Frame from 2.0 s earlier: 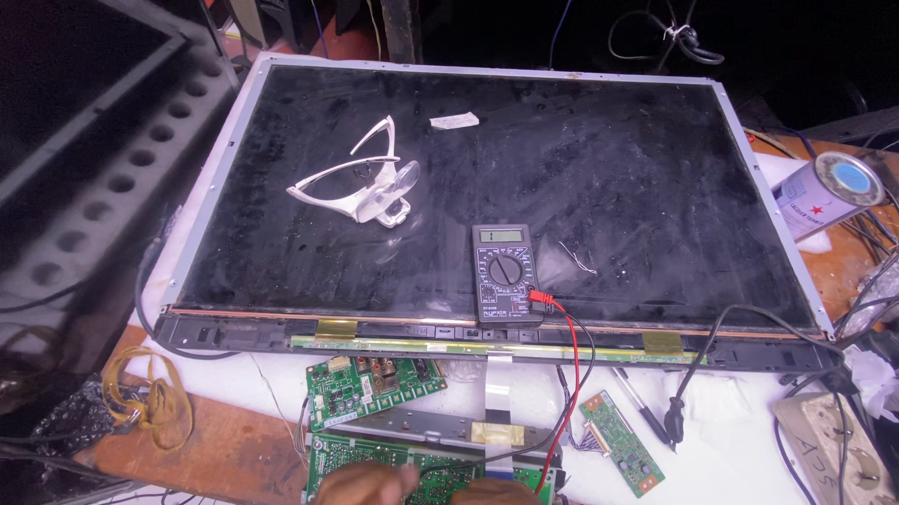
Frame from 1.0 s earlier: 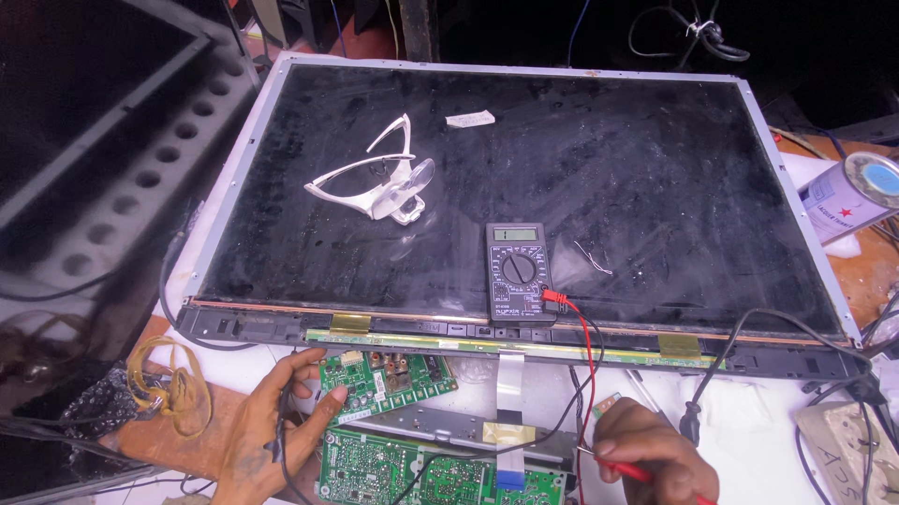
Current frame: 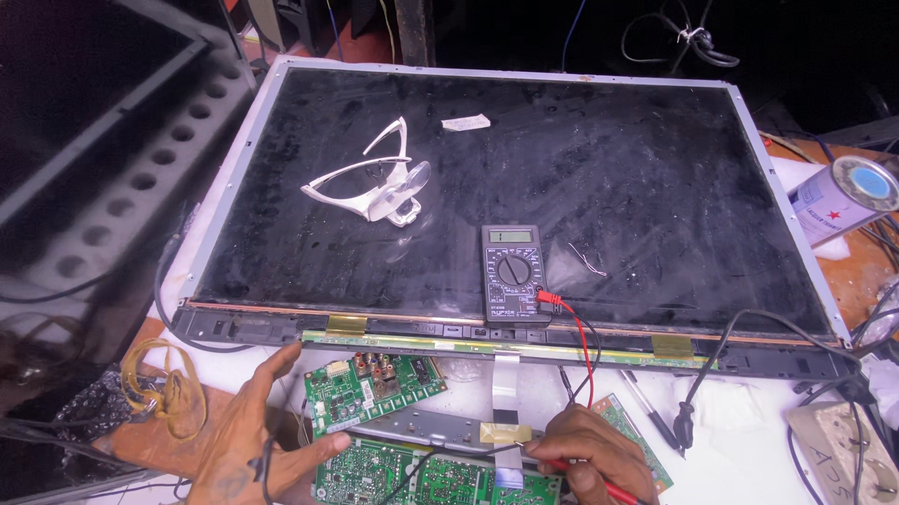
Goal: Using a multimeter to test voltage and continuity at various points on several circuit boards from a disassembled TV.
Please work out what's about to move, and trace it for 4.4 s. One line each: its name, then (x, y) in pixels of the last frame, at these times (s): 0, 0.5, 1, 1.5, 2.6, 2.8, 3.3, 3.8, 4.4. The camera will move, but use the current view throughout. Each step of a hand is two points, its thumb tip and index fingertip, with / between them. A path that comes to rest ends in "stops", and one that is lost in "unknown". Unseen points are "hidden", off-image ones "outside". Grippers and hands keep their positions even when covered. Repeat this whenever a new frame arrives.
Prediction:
green main board with RCA jacks: (375, 389) (376, 389) (375, 387) (365, 410) (360, 437) (361, 435) (356, 440) (340, 411) (356, 420)
red multimeter probe: (597, 483) (602, 488) (609, 492) (609, 490) (443, 404) (442, 403) (435, 407) (464, 399) (478, 401)
black multimeter probe: (268, 449) (288, 418) (290, 408) (270, 425) (265, 424) (266, 423) (263, 434) (251, 411) (262, 434)
left hand: (341, 434)/(293, 342) (351, 426)/(333, 371) (351, 429)/(329, 364) (338, 449)/(312, 386) (297, 470)/(300, 382) (299, 472)/(304, 381) (293, 477)/(299, 393) (277, 446)/(279, 372) (312, 466)/(293, 394)
right hand: (577, 462)/(530, 448) (585, 468)/(536, 455) (592, 476)/(541, 458) (587, 472)/(538, 455) outside/(419, 384) outside/(421, 383) (410, 498)/(414, 394) (428, 451)/(434, 390) (447, 448)/(449, 390)

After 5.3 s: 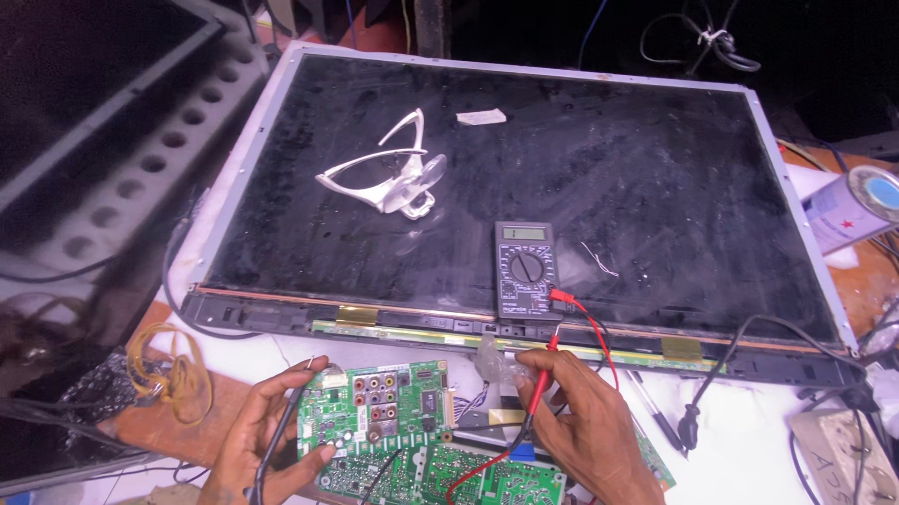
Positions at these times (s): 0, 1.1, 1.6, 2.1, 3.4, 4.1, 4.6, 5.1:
green main board with RCA jacks: (374, 407) (374, 411) (377, 408) (376, 408) (401, 396) (406, 386) stops
red multimeter probe: (542, 376) (454, 373) (457, 373) (458, 376) (490, 379) (492, 369) stops
black multimeter probe: (285, 419) (283, 421) (288, 418) (288, 420) (303, 402) (315, 387) (291, 384) (299, 381)
crumpled clear plastic wrap: (496, 363) (493, 340) stops
left hand: (331, 450)/(312, 382) (330, 453)/(308, 381) (334, 446)/(319, 376) (333, 443)/(321, 376) (341, 389)/(347, 369) (334, 378)/(344, 326) (311, 370)/(333, 335) (317, 370)/(338, 337)
right hand: (524, 387)/(521, 360) (417, 466)/(433, 384) (420, 455)/(434, 379) (423, 451)/(435, 373) (454, 437)/(465, 364) (465, 421)/(465, 349) (494, 417)/(461, 344) (488, 414)/(462, 343)

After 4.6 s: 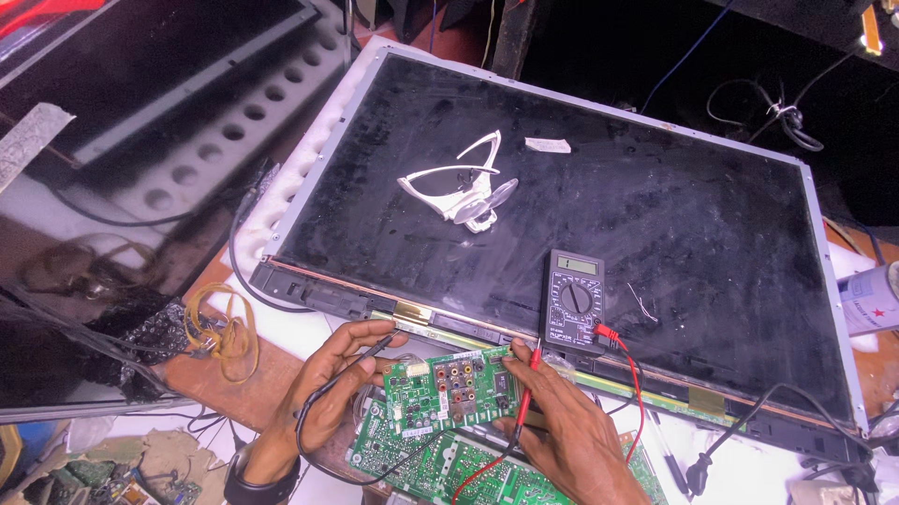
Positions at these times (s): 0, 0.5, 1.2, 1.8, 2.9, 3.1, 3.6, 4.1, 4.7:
red multimeter probe: (528, 384) (528, 383) (534, 390) (530, 401) (534, 408) (531, 408) (528, 408) (529, 409) (548, 407)
right hand: (524, 432)/(508, 360) (520, 429)/(509, 359) (498, 433)/(518, 362) (495, 435)/(507, 393) (507, 437)/(506, 429) (510, 432)/(507, 433) (514, 428)/(506, 425) (514, 428)/(505, 429) (513, 436)/(515, 419)

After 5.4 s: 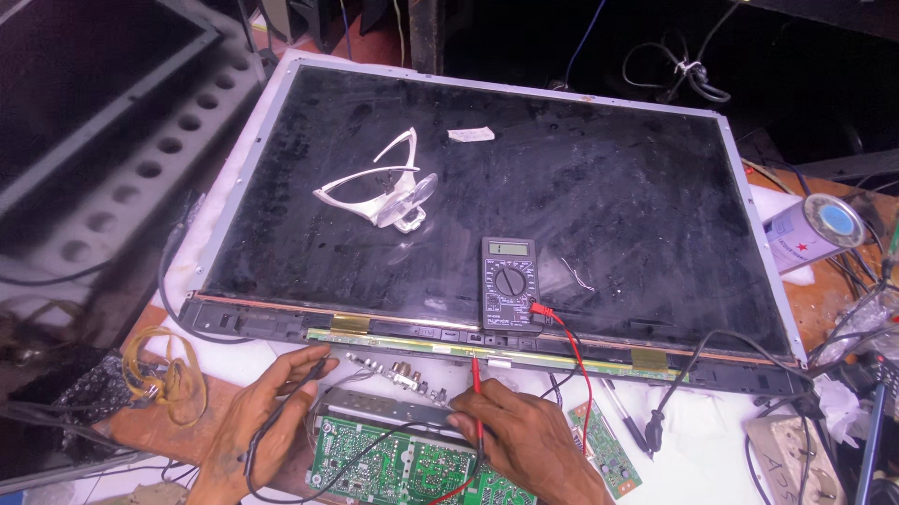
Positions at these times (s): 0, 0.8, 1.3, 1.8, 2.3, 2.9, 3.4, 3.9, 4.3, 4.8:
green main board with RCA jacks: (393, 379) (374, 388) (361, 375) stops
small narrow green circuit board: (607, 449) (607, 449) (620, 441) (608, 448) (639, 488) (564, 453) (523, 428) (519, 411) (516, 407) (510, 418)
red multimeter probe: (476, 393) (702, 454) (660, 475) (629, 431) (657, 434) (666, 439) (601, 458) (611, 450) (615, 449) (683, 461)
black multimeter probe: (291, 394) (340, 404) (511, 499) (552, 501) (526, 466) (504, 461) (464, 443) (460, 430) stops
left hand: (311, 383)/(327, 349) (367, 401)/(384, 375) outside/(536, 473) (562, 497)/(573, 466) (531, 482)/(549, 467) (550, 495)/(537, 438) (512, 458)/(505, 408) (508, 442)/(503, 400) (505, 437)/(500, 394) (491, 446)/(491, 399)
right hand: (453, 420)/(455, 412) (673, 463)/(650, 444) (627, 489)/(634, 469) (599, 474)/(612, 437) (630, 469)/(639, 457) (630, 456)/(645, 462) (612, 489)/(589, 486) (607, 490)/(588, 482) (604, 486)/(583, 473) (638, 491)/(623, 467)

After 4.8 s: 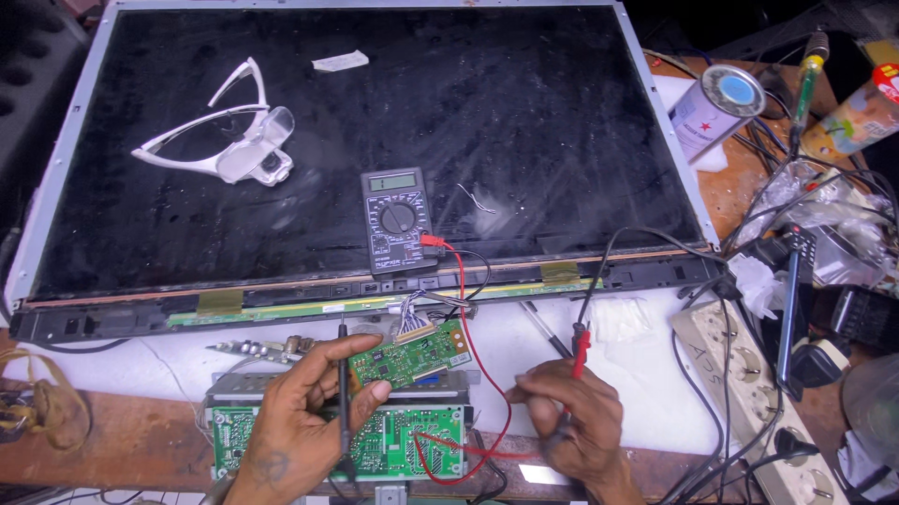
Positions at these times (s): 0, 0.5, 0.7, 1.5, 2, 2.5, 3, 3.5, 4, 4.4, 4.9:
small narrow green circuit board: (409, 358) (404, 359) (399, 361) (401, 371) (405, 338) (454, 281) (462, 277) (457, 285) (447, 296) (445, 296) (432, 286)
red multimeter probe: (579, 361) (557, 361) (543, 349) (523, 356) (470, 294) (511, 250) (520, 258) (524, 264) (514, 271) (511, 271) (543, 276)
black multimeter probe: (344, 382) (349, 386) (344, 389) (359, 388) (357, 347) (303, 344) (359, 270) (339, 291) (327, 310) (323, 313) (318, 292)
left hand: (384, 390)/(382, 342) (376, 390)/(376, 344) (371, 390)/(369, 345) (378, 387)/(376, 349) (384, 349)/(370, 337) (350, 302)/(377, 288) (379, 272)/(399, 236) (387, 292)/(402, 283) (377, 304)/(383, 289) (376, 306)/(398, 273) (368, 289)/(389, 259)
right hand: (535, 401)/(522, 380) (565, 423)/(523, 395) (528, 400)/(502, 368) (541, 367)/(515, 351) (434, 372)/(446, 304) (475, 311)/(487, 260) (478, 311)/(497, 262) (478, 317)/(499, 272) (470, 326)/(489, 281) (467, 331)/(488, 282) (542, 296)/(538, 259)

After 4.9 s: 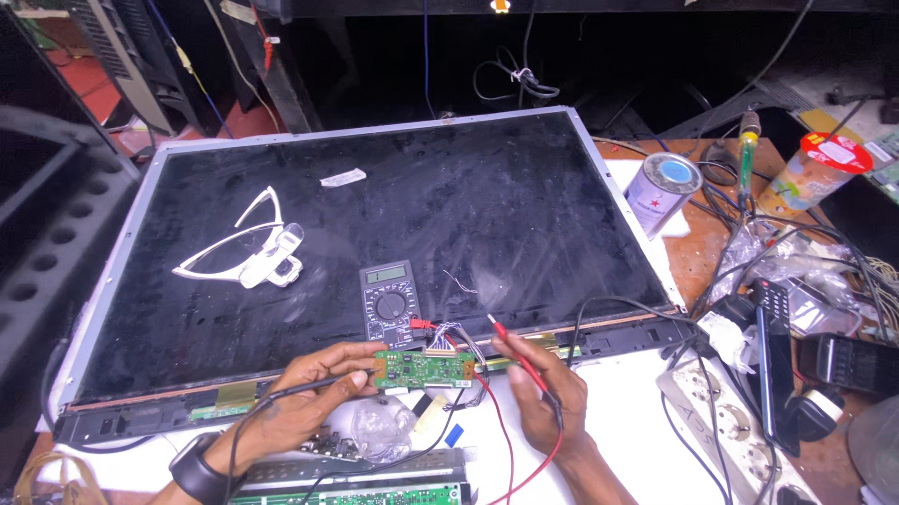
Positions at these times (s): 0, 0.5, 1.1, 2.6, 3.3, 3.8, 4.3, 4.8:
red multimeter probe: (517, 353) (508, 377) (497, 391) stops
right hand: (518, 372)/(512, 339) (502, 379)/(491, 357) (479, 385)/(471, 374) (472, 381)/(464, 371) stops

